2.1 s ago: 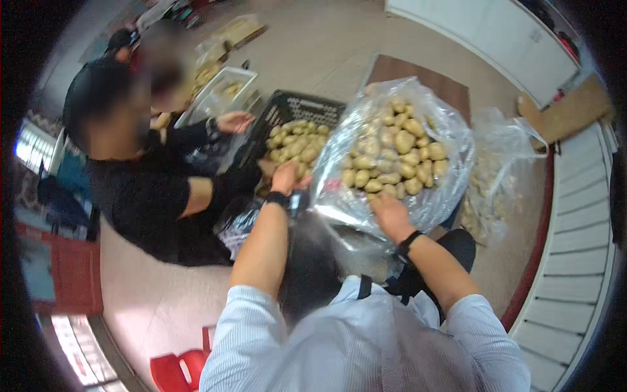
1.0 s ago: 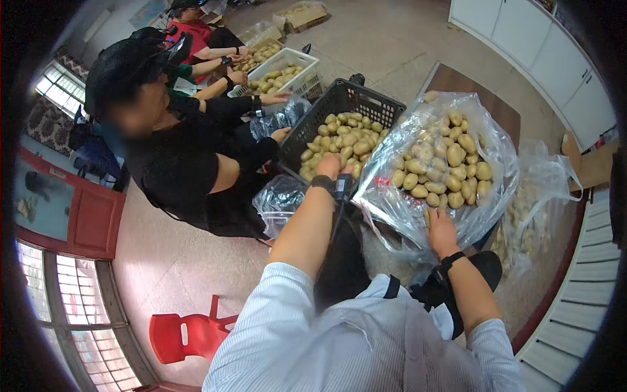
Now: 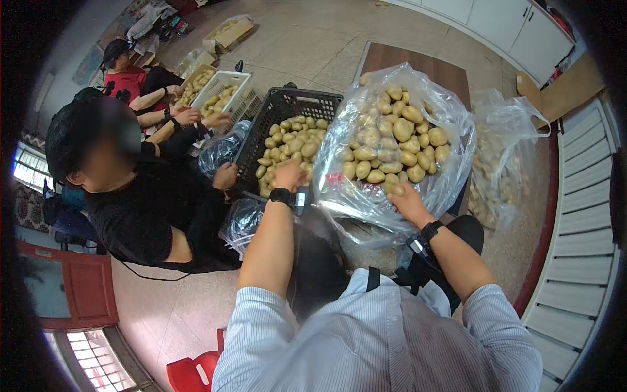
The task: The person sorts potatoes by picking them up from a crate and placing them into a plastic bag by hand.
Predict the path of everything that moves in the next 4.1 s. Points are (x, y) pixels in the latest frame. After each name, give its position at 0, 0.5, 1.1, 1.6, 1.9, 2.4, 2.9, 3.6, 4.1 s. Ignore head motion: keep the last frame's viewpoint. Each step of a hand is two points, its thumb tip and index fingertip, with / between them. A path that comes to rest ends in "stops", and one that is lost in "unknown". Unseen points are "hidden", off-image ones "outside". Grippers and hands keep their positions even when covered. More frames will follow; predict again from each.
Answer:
oval yellow potato: (394, 188) (355, 185) (318, 162) hidden hidden hidden hidden hidden hidden
left hand: (301, 160)/(302, 162) (352, 166)/(352, 174) (314, 155)/(319, 156) (287, 166)/(291, 166) (287, 169)/(287, 169) (335, 169)/(323, 166) (332, 178)/(324, 178) (328, 178)/(320, 181) (336, 179)/(322, 173)
right hand: (391, 196)/(395, 185) (359, 177)/(363, 182) (370, 131)/(379, 127) (342, 115)/(343, 112) (356, 127)/(357, 107) (357, 166)/(357, 155) (344, 182)/(341, 155) (351, 196)/(346, 184) (370, 210)/(361, 191)

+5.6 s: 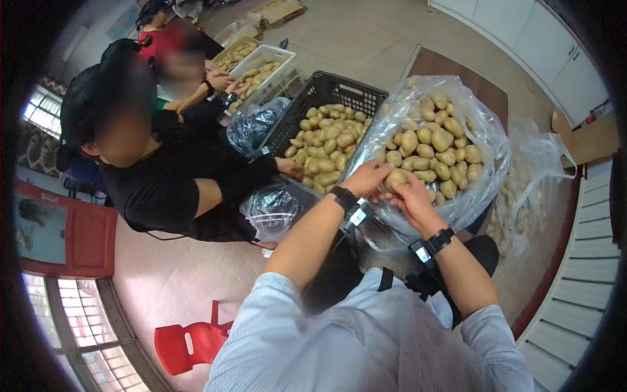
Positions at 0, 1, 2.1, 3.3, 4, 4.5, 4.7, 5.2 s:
oval yellow potato: (396, 179) (335, 158) hidden hidden hidden hidden hidden hidden
oval yellow potato: (394, 175) (394, 175) (395, 178) (391, 178) (357, 159) hidden hidden hidden
left hand: (393, 168)/(388, 173) (330, 143)/(335, 149) (325, 168)/(320, 160) (386, 166)/(385, 174) (359, 153)/(360, 153) (333, 151)/(336, 152) (331, 150)/(336, 151) (336, 160)/(331, 160)
right hand: (395, 182)/(393, 174) (391, 203)/(390, 197) (385, 201)/(382, 195) (387, 180)/(382, 179) (396, 190)/(389, 180) (388, 199)/(382, 191) (390, 198)/(385, 189) (391, 204)/(386, 189)

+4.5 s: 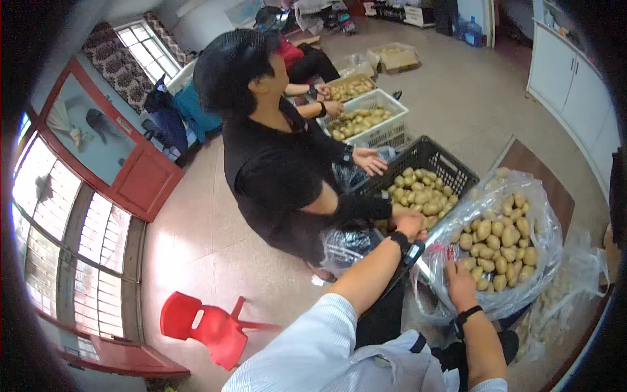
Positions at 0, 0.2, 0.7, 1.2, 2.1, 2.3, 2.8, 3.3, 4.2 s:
oval yellow potato: hidden hidden hidden (465, 257) (454, 237) (437, 226) hidden hidden hidden
left hand: (421, 217)/(422, 218) (420, 216)/(423, 217) (420, 225)/(415, 224) (454, 229)/(449, 231) (456, 227)/(455, 233) (439, 216)/(440, 221) (422, 225)/(418, 217) (420, 229)/(412, 220) (420, 227)/(412, 227)
right hand: (451, 275)/(449, 266) (454, 275)/(452, 266) (451, 280)/(452, 266) (463, 260)/(466, 255) (467, 270)/(471, 263) (466, 282)/(470, 274) (467, 289)/(468, 279) (462, 294)/(463, 283) (464, 294)/(462, 285)

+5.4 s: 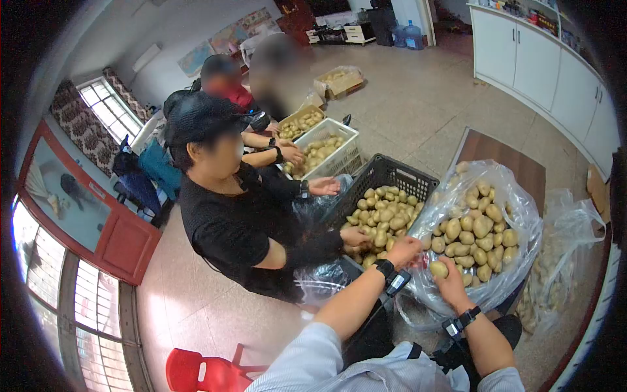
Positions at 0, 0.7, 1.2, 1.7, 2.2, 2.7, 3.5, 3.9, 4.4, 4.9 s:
oval yellow potato: (438, 269) (422, 256) (398, 238) hidden hidden hidden hidden hidden hidden hidden
oval yellow potato: hidden hidden hidden hidden hidden hidden (451, 267) (435, 258) (413, 246) hidden
left hand: (424, 244)/(423, 247) (423, 245)/(425, 249) (394, 231)/(398, 232) (383, 234)/(384, 230) (386, 233)/(382, 234) (384, 231)/(381, 232) (411, 236)/(409, 232) (433, 251)/(433, 256) (414, 238)/(415, 240) (384, 230)/(385, 231)
right hand: (436, 278)/(440, 261) (440, 274)/(442, 263) (451, 287)/(454, 270) (452, 289)/(458, 273) (451, 291)/(456, 275) (453, 287)/(455, 274) (448, 274)/(453, 262) (433, 260)/(432, 259) (452, 278)/(458, 269) (461, 285)/(464, 275)

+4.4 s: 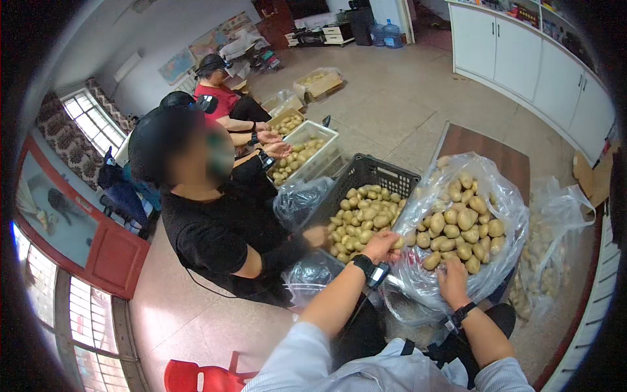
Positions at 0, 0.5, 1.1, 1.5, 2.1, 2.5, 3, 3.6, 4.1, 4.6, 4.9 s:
small yellow potato: hidden hidden hidden hidden hidden hidden (429, 263) (418, 260) (387, 234) hidden hidden
left hand: (398, 235)/(399, 236) (367, 229)/(369, 229) (374, 237)/(367, 234) (362, 234)/(364, 228) (376, 234)/(376, 233) (383, 229)/(384, 227) (418, 244)/(417, 249) (421, 248)/(423, 252) (394, 242)/(393, 231) (360, 228)/(363, 226) (355, 228)/(357, 227)
right hand: (439, 271)/(444, 262) (449, 278)/(451, 268) (447, 281)/(450, 270) (449, 284)/(458, 272) (447, 285)/(451, 274) (447, 280)/(447, 269) (425, 269)/(431, 257) (420, 265)/(423, 253) (448, 279)/(452, 264) (454, 278)/(455, 270) (456, 282)/(459, 272)

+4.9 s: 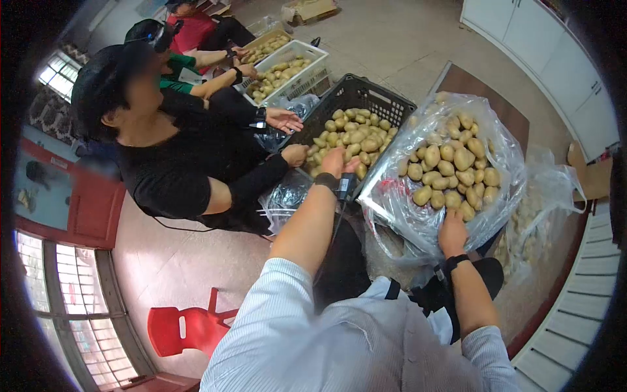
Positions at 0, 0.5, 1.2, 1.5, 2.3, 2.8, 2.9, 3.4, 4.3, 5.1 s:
small yellow potato: hidden hidden (443, 213) (432, 206) (411, 187) (405, 169) hidden hidden hidden hidden
oblong yellow potato: (422, 195) (422, 195) (422, 195) (422, 195) (421, 198) (420, 200) (421, 201) (422, 208) (429, 213) (399, 198)
left hand: (342, 149)/(344, 148) (340, 152)/(343, 154) (358, 153)/(362, 152) (386, 159)/(387, 163) (415, 189)/(413, 191) (403, 163)/(403, 170) (395, 157)/(398, 162) (357, 154)/(359, 155) (353, 168)/(342, 166) (398, 173)/(396, 176)
right hand: (447, 225)/(452, 214) (447, 223)/(449, 215) (443, 218)/(446, 207) (427, 207)/(428, 206) (422, 188)/(422, 197) (424, 212)/(428, 193) (423, 214)/(425, 197) (424, 220)/(424, 208) (430, 223)/(432, 208) (404, 200)/(403, 198)

